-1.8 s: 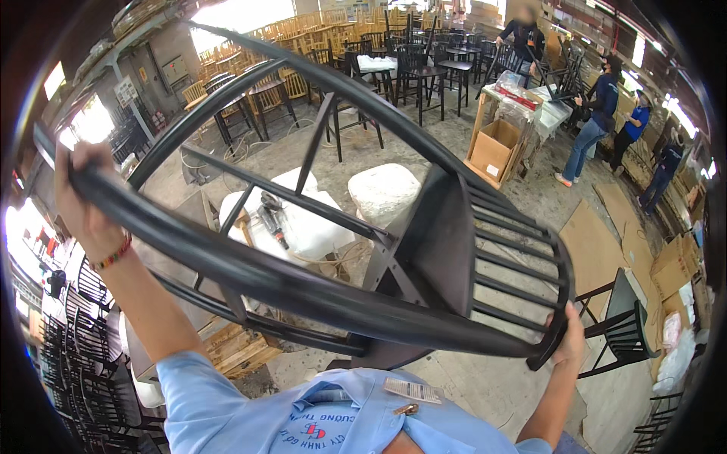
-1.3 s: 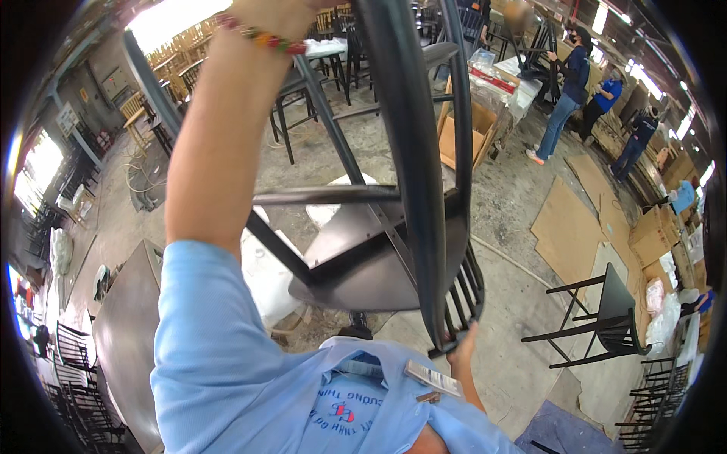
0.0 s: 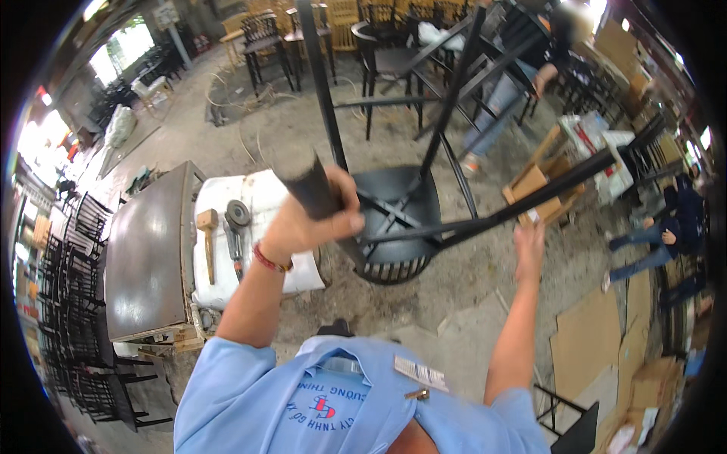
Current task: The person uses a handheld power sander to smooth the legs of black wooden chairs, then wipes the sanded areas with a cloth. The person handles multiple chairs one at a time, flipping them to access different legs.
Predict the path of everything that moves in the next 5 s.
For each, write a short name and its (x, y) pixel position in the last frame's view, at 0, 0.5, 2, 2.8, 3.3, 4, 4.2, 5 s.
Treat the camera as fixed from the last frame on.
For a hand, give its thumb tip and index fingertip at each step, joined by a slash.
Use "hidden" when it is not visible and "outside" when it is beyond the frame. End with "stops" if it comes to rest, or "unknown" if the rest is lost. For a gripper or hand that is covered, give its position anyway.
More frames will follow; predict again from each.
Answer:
black wooden bar chair: (392, 213) (396, 211) (397, 213) (397, 213) (397, 213) (377, 193) stops
handheld power sander: (235, 234) (235, 234) (235, 231) (399, 377) (500, 448) (337, 178) (457, 132) (385, 187)
left hand: (359, 219)/(349, 203) (337, 171)/(324, 158) (243, 246)/(243, 250) (355, 387)/(378, 369) (328, 253)/(302, 206) (399, 192)/(386, 166) (401, 185)/(393, 167) (394, 192)/(387, 172)
right hand: (519, 228)/(537, 216) (520, 135)/(525, 140) (372, 396)/(372, 407) (409, 354)/(408, 354) (511, 445)/(540, 411) (322, 221)/(411, 146) (417, 162)/(483, 114) (360, 198)/(449, 147)

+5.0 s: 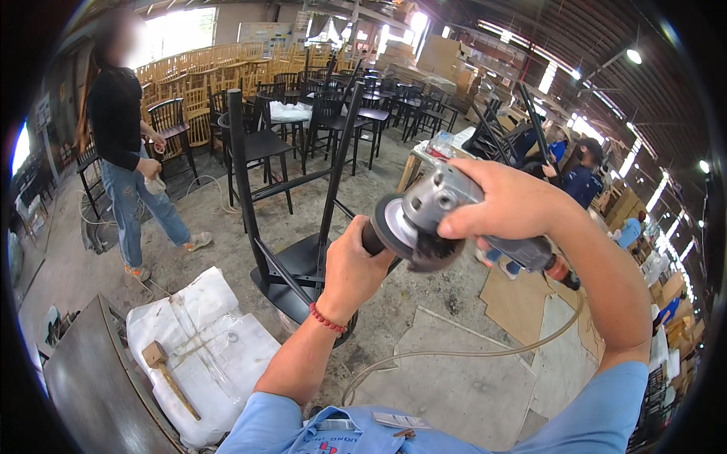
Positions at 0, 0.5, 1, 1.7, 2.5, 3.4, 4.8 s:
black wooden bar chair: (298, 272) (300, 272) (301, 272) (296, 271) (308, 275) stops
handheld power sander: (454, 216) (463, 183) (450, 196) (471, 204) (523, 165) (507, 147) (497, 137)
left hand: (392, 238)/(378, 230) (391, 238)/(376, 225) (392, 235)/(377, 225) (389, 232)/(371, 224) (471, 177)/(461, 168) (470, 175)/(461, 170) (471, 177)/(457, 173)
right hand: (447, 223)/(447, 197) (454, 201)/(454, 170) (443, 211)/(447, 190) (462, 218)/(459, 192) (522, 167)/(516, 159) (508, 152)/(499, 142) (499, 142)/(491, 129)

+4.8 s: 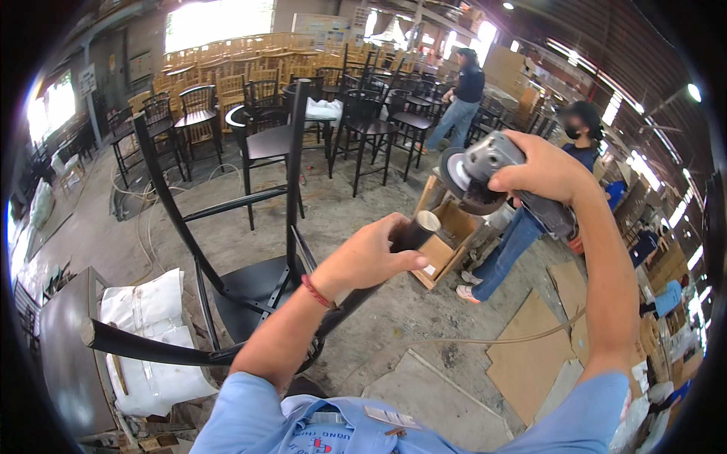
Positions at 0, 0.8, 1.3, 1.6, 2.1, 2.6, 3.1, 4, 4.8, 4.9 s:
black wooden bar chair: (264, 301) (230, 283) (229, 283) (229, 284) (228, 283) (227, 285) (229, 283) (214, 320) (200, 294) (202, 295)
handheld power sander: (500, 176) (344, 71) (343, 66) (343, 67) (338, 68) (332, 65) (352, 74) (362, 51) (156, 100) (161, 98)
left hand: (424, 250)/(412, 233) (317, 100)/(311, 100) (314, 101)/(307, 102) (314, 102)/(308, 103) (314, 101)/(308, 102) (311, 101)/(305, 101) (317, 102)/(311, 102) (86, 128)/(87, 135) (163, 128)/(163, 130) (165, 128)/(165, 130)
right hand: (498, 186)/(491, 157) (328, 69)/(334, 67) (329, 66)/(336, 65) (327, 70)/(337, 56) (324, 67)/(335, 64) (317, 67)/(334, 67) (339, 75)/(345, 71) (354, 44)/(356, 18) (139, 106)/(160, 92) (144, 104)/(165, 91)

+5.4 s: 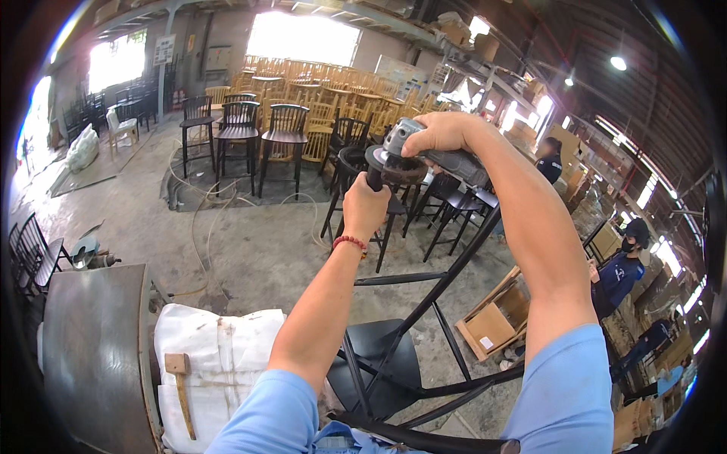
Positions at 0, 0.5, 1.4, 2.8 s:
handheld power sander: (420, 153) (437, 152) (443, 160) (569, 191)
right hand: (408, 154)/(412, 143) (421, 152)/(426, 139) (430, 164)/(436, 159) (558, 190)/(555, 167)

